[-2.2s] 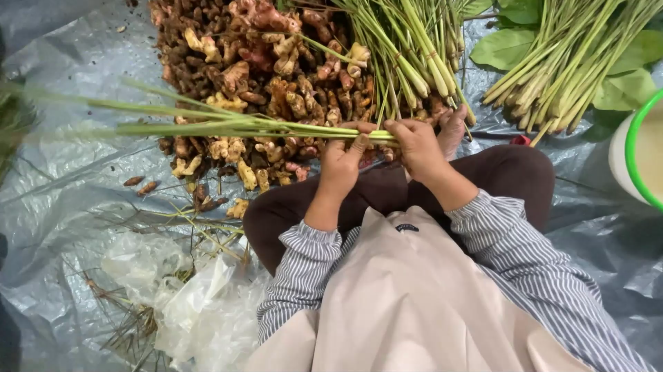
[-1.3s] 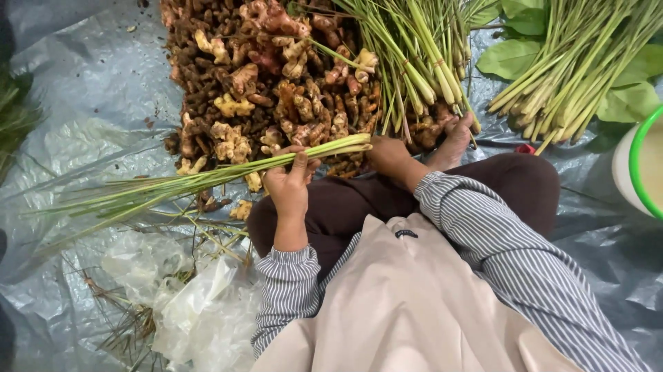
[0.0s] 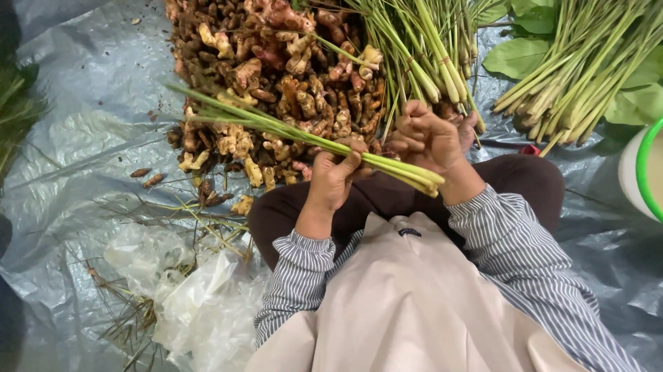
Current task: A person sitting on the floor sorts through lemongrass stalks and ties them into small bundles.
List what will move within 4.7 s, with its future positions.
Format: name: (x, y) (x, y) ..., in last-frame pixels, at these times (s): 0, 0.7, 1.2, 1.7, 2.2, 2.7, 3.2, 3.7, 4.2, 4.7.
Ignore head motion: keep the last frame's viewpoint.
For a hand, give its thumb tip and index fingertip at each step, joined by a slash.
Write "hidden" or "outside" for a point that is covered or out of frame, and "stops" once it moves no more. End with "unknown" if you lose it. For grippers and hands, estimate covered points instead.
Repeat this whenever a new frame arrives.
lemongrass bundle: (306, 137) (263, 181) (274, 163) (263, 170) (272, 168) (259, 193) (269, 170) (256, 181) (266, 183) (277, 172)
red rubber band: (381, 148) (361, 155) (361, 159) (360, 164) (360, 168) (360, 169) (360, 170) (369, 166) (362, 165) hidden
left hand: (358, 151)/(360, 150) (347, 135)/(344, 134) (331, 136)/(334, 135) (326, 143)/(327, 144) (318, 136)/(319, 135) (353, 148)/(352, 150) (326, 138)/(327, 138) (327, 156)/(327, 158) (347, 141)/(347, 142) (331, 150)/(334, 152)
right hand: (417, 119)/(409, 107) (372, 158)/(371, 143) (392, 138)/(394, 143) (436, 116)/(421, 106) (397, 167)/(382, 149) (453, 132)/(438, 77) (403, 156)/(390, 146) (450, 119)/(418, 96) (386, 174)/(383, 142) (444, 136)/(415, 114)

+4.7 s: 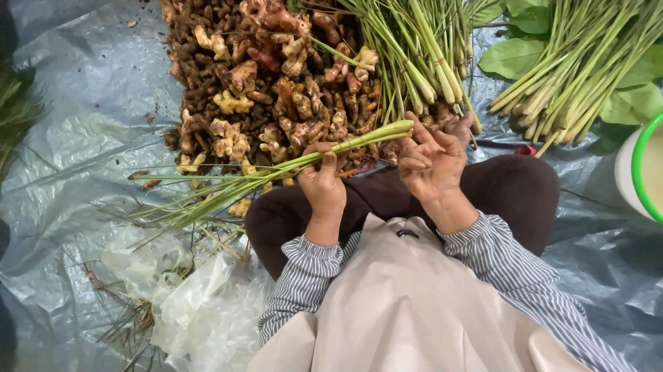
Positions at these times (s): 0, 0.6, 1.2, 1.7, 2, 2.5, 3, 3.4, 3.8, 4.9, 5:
lemongrass bundle: (275, 173) (254, 186) (339, 72) (337, 72) (345, 73) (346, 72) (337, 67) (325, 67) (339, 62) (333, 50) (329, 53)
lemongrass bundle: hidden hidden hidden hidden (430, 35) (430, 35) (430, 35) (430, 35) (427, 32) (407, 43) (407, 42)
red rubber band: hidden hidden hidden hidden hidden hidden hidden (382, 126) (359, 120) (368, 135) (365, 135)
left hand: (328, 150)/(332, 153) (363, 158)/(364, 161) (388, 162)/(384, 144) (354, 132)/(365, 127) (379, 144)/(379, 138) (380, 144)/(369, 125) (379, 135)/(379, 122) (387, 137)/(381, 122) (342, 123)/(355, 104) (392, 138)/(380, 128) (390, 137)/(378, 127)
right hand: (441, 135)/(412, 113) (415, 143)/(423, 92) (373, 163)/(374, 168) (368, 170)/(372, 176) (373, 169)/(377, 174) (376, 166)/(377, 170) (385, 151)/(374, 157) (440, 123)/(392, 121) (438, 76)/(447, 59) (394, 99)/(393, 108) (387, 99)/(390, 108)

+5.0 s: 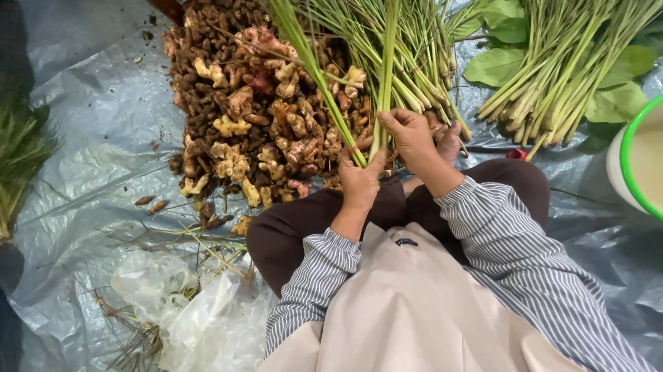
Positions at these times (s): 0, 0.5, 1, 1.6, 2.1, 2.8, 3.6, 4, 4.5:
lemongrass bundle: (316, 74) (311, 83) (284, 89) (315, 65) (377, 44) (393, 49) stops
lemongrass bundle: (388, 62) (395, 70) (370, 74) (329, 57) (391, 37) (403, 46) stops
bunch of lemongrass stalks: hidden hidden hidden hidden hidden hidden (526, 50) (438, 79) (392, 90)
red rubber band: (353, 149) (352, 152) (343, 150) (364, 128) (414, 70) (426, 76) (426, 76) hidden hidden
left hand: (383, 150)/(371, 140) (387, 156)/(374, 146) (370, 149)/(360, 144) (351, 141)/(361, 111) (355, 134)/(356, 116) (332, 163)/(332, 150) (376, 158)/(384, 154) (412, 175)/(421, 183) (392, 176)/(396, 170)
right hand: (377, 114)/(380, 122) (394, 106)/(381, 97) (369, 140)/(356, 125) (368, 153)/(363, 132) (422, 93)/(426, 78) (534, 97)/(571, 78) (489, 68)/(510, 75) (421, 146)/(423, 141) (535, 109)/(556, 110)

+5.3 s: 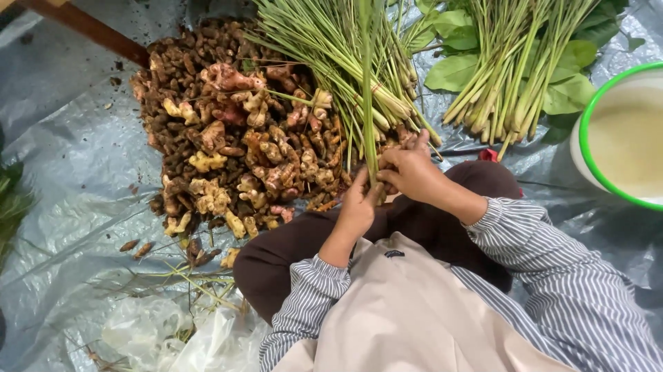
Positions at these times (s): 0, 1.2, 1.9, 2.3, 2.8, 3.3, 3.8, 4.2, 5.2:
bunch of lemongrass stalks: (368, 98) (328, 108) (332, 108) (342, 111) (299, 107) (240, 131) (241, 128) (231, 133) (217, 185)
left hand: (378, 185)/(380, 170) (359, 186)/(362, 169) (362, 183)/(364, 170) (368, 178)/(370, 167) (353, 178)/(352, 164) (325, 160)/(333, 148) (341, 161)/(345, 148) (328, 159)/(333, 156) (296, 169)/(305, 171)
right hand: (378, 176)/(381, 169) (487, 97)/(493, 81) (470, 88)/(487, 90) (376, 176)/(379, 155) (354, 175)/(346, 168) (380, 149)/(359, 144) (385, 134)/(350, 137) (375, 126)/(332, 134) (323, 175)/(340, 169)

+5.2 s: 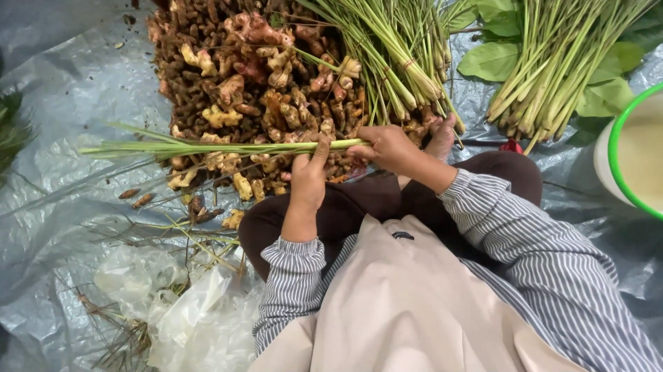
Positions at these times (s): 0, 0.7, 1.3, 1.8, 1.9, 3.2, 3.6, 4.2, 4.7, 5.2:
bunch of lemongrass stalks: (238, 149) (230, 186) (248, 174) (278, 164) (286, 164) (293, 157) stops
red rubber band: hidden hidden hidden (351, 161) (350, 163) (358, 167) (361, 168) (359, 162) (355, 174) (354, 175)
left hand: (324, 143)/(332, 146) (296, 160)/(298, 161) (300, 162)/(304, 165) (333, 163)/(335, 162) (342, 165)/(345, 165) (339, 177)/(343, 177) (340, 177)/(345, 179) (336, 176)/(343, 179) (341, 182)/(346, 185) (339, 181)/(346, 183)
right hand: (348, 153)/(365, 149) (366, 152)/(373, 148) (376, 136)/(373, 128) (359, 160)/(359, 154) (355, 165)/(356, 158) (368, 165)/(370, 157) (369, 164)/(370, 154) (368, 155)/(367, 143) (355, 175)/(354, 168) (358, 174)/(358, 168)

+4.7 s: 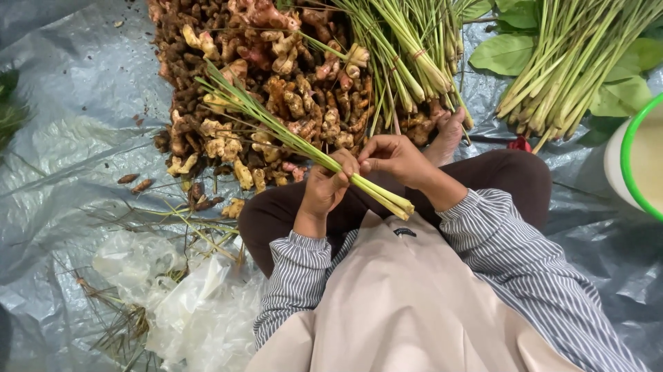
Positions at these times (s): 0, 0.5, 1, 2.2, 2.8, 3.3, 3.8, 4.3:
bunch of lemongrass stalks: (298, 145) (300, 145) (297, 146) (298, 145) (256, 167) (252, 206) (267, 176) (245, 162)
red rubber band: (360, 165) (360, 166) (365, 162) (363, 160) (359, 160) (341, 164) (354, 158) (359, 167)
left hand: (346, 173)/(351, 176) (345, 172)/(352, 174) (339, 168)/(344, 171) (344, 167)/(349, 172) (319, 153)/(325, 154) (319, 144)/(316, 145) (311, 151)/(316, 152) (354, 170)/(351, 167)
right hand: (361, 166)/(360, 159) (364, 165)/(364, 158) (378, 156)/(379, 155) (366, 157)/(369, 149) (418, 123)/(400, 92) (350, 171)/(350, 177) (416, 126)/(408, 100) (395, 141)/(382, 100)

